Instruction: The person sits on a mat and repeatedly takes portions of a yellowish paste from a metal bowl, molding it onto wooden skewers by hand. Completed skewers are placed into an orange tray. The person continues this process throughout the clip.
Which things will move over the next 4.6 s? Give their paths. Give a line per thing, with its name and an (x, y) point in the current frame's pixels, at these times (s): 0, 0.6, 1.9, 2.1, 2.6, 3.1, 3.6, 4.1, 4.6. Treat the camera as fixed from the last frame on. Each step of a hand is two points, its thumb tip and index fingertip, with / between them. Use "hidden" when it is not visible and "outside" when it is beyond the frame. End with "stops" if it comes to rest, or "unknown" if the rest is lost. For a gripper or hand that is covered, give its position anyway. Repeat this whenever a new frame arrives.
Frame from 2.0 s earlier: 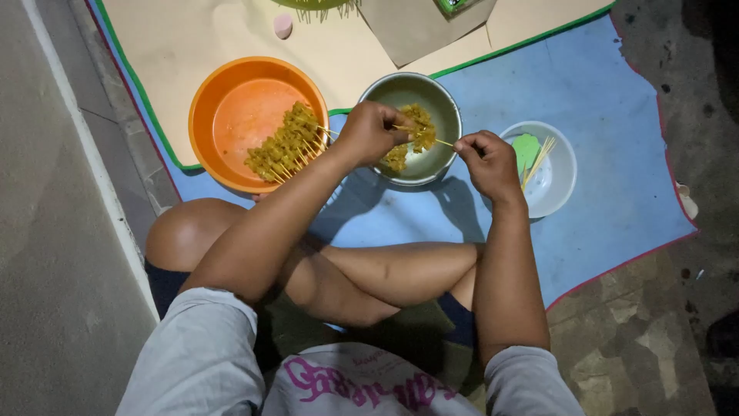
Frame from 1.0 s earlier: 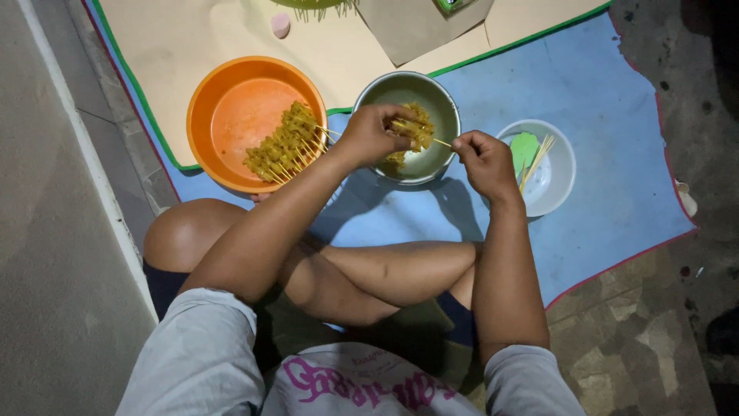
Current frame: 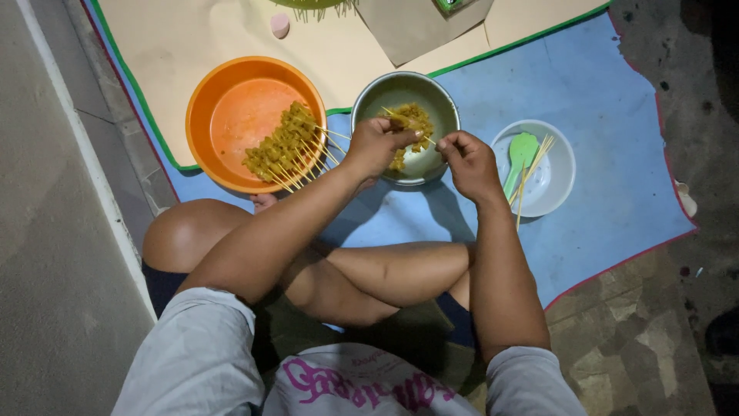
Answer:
wooden skewer with yellow meat: (413, 127) (417, 121) (461, 109) (464, 110) (462, 111) (459, 108) (464, 105) (464, 107) (453, 109)
piece of yellow marinated meat: hidden hidden hidden hidden hidden hidden (414, 112) (406, 105) (395, 106)
left hand: (424, 133)/(416, 131) (420, 130)/(409, 112) (389, 131)/(398, 117) (399, 142)/(408, 123) (407, 137)/(401, 134) (411, 136)/(406, 134) (426, 127)/(415, 120) (411, 110)/(408, 104) (399, 111)/(397, 95)
right hand: (444, 140)/(440, 150) (445, 138)/(442, 148) (479, 133)/(479, 134) (481, 134)/(480, 135) (480, 134)/(480, 135) (478, 131)/(478, 134) (483, 129)/(482, 133) (484, 129)/(482, 132) (472, 134)/(473, 136)

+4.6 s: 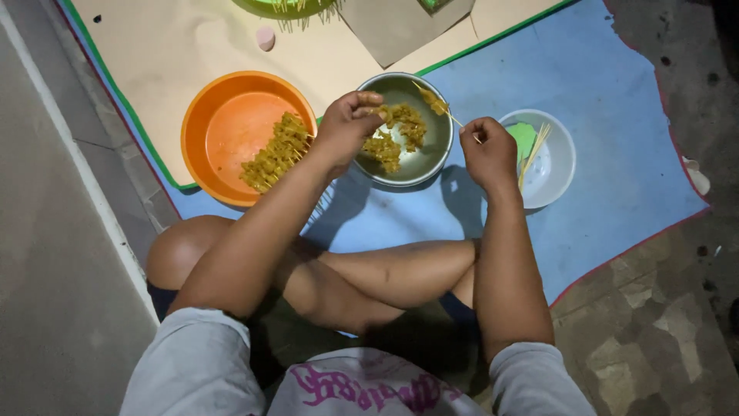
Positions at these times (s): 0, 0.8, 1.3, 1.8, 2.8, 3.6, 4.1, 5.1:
wooden skewer with yellow meat: (441, 107) (413, 124) (413, 124) (412, 124) (409, 126) (408, 127) (410, 125) (410, 118)
piece of yellow marinated meat: (380, 111) (368, 99) (370, 100) (371, 101) (378, 109) (380, 111) (385, 109) (388, 99)
left hand: (384, 116)/(382, 100) (369, 102)/(370, 97) (376, 106)/(377, 94) (378, 105)/(377, 96) (383, 113)/(381, 103) (386, 115)/(385, 112) (383, 109)/(385, 114) (388, 123)/(388, 109)
right hand: (462, 131)/(463, 133) (447, 141)/(446, 139) (448, 140)/(445, 139) (446, 141)/(444, 140) (443, 143)/(441, 142) (441, 142)/(436, 149) (442, 141)/(439, 144) (443, 143)/(436, 140)

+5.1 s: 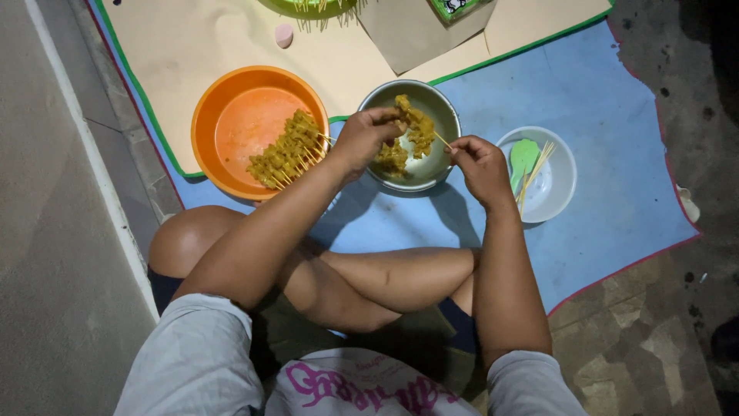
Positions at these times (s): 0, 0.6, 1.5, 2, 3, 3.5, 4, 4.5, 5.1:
wooden skewer with yellow meat: (424, 125) (421, 133) (419, 131) (420, 133) (420, 130) (420, 129) (420, 129) (415, 127) (404, 123)
piece of yellow marinated meat: (403, 104) (394, 111) (384, 107) (391, 111) (386, 107) (386, 108) (390, 108) (392, 105) (392, 96)
left hand: (403, 128)/(402, 114) (398, 113)/(396, 108) (389, 111)/(389, 106) (395, 112)/(395, 102) (396, 111)/(394, 110) (394, 112)/(392, 113) (395, 113)/(395, 111) (409, 129)/(404, 119) (406, 129)/(406, 132)
right hand: (453, 151)/(447, 148) (452, 155)/(445, 152) (453, 151)/(445, 147) (451, 151)/(445, 148) (453, 149)/(447, 146) (453, 149)/(446, 146) (452, 149)/(445, 145) (441, 153)/(434, 148) (424, 160)/(415, 151)

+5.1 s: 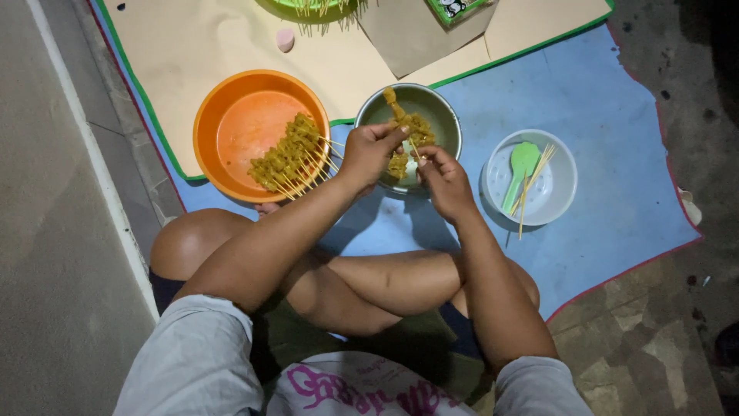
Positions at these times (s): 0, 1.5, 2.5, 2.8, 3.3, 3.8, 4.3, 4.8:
left hand: (406, 131)/(405, 134) (416, 131)/(414, 127) (400, 116)/(399, 115) (407, 118)/(404, 118) (402, 115)/(402, 115) (389, 98)/(392, 105) (394, 104)/(392, 102) (394, 103)/(393, 109)

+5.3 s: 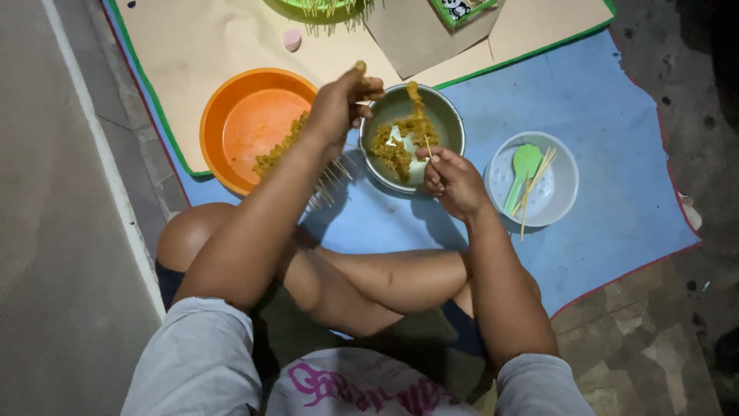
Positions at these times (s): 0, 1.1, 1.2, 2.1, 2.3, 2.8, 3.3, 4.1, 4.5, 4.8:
wooden skewer with yellow meat: (421, 119) (351, 171) (328, 171) (191, 203) (199, 202) (124, 223) stops
orange plastic basin: (267, 133) (267, 133) (267, 133) (267, 133) (267, 133) (267, 133) (267, 133) (266, 115) stops
piece of yellow marinated meat: (413, 92) (390, 114) (372, 113) hidden hidden hidden hidden hidden hidden hidden
left hand: (361, 66)/(382, 88) (204, 68)/(227, 72) (200, 70)/(221, 69) (206, 68)/(222, 73) (207, 68)/(225, 66) (211, 69)/(227, 67) (211, 68)/(227, 70) (207, 63)/(228, 55) (213, 63)/(231, 57) (220, 66)/(237, 66)
right hand: (433, 157)/(418, 154) (427, 173)/(423, 174) (417, 175)/(413, 177) (294, 195)/(297, 200) (285, 202)/(295, 204) (302, 215)/(324, 225) (332, 222)/(323, 218) (338, 179)/(334, 150) (349, 199)/(345, 178) (385, 188)/(371, 180)

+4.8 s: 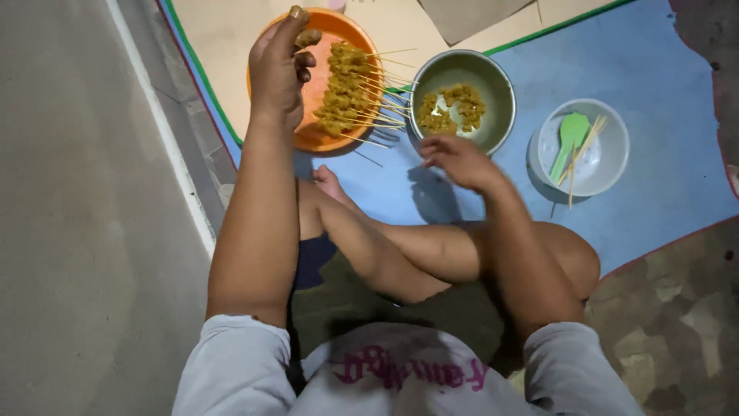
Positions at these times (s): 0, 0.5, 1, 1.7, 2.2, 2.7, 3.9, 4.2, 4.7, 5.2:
metal bowl: (463, 105) (463, 105) (463, 105) (463, 105) (463, 105) (463, 105) (463, 105) (465, 105) (475, 117) (476, 117)
bare wooden skewer: hidden hidden hidden hidden hidden (572, 167) (545, 103) (514, 109) (519, 112) (528, 108)
left hand: (299, 19)/(309, 21) (363, 48)/(367, 47) (425, 106)/(420, 91) (429, 112)/(427, 94) (457, 121)/(456, 103) (453, 101)/(450, 83) (439, 105)/(440, 82) (438, 111)/(444, 83) (430, 85)/(445, 78) (439, 118)/(450, 88)
right hand: (436, 154)/(422, 146) (526, 160)/(520, 153) (510, 146)/(509, 137) (595, 181)/(601, 186) (558, 179)/(583, 187) (568, 179)/(589, 187) (539, 132)/(530, 128) (501, 132)/(504, 132) (508, 151)/(512, 138) (514, 143)/(527, 131)

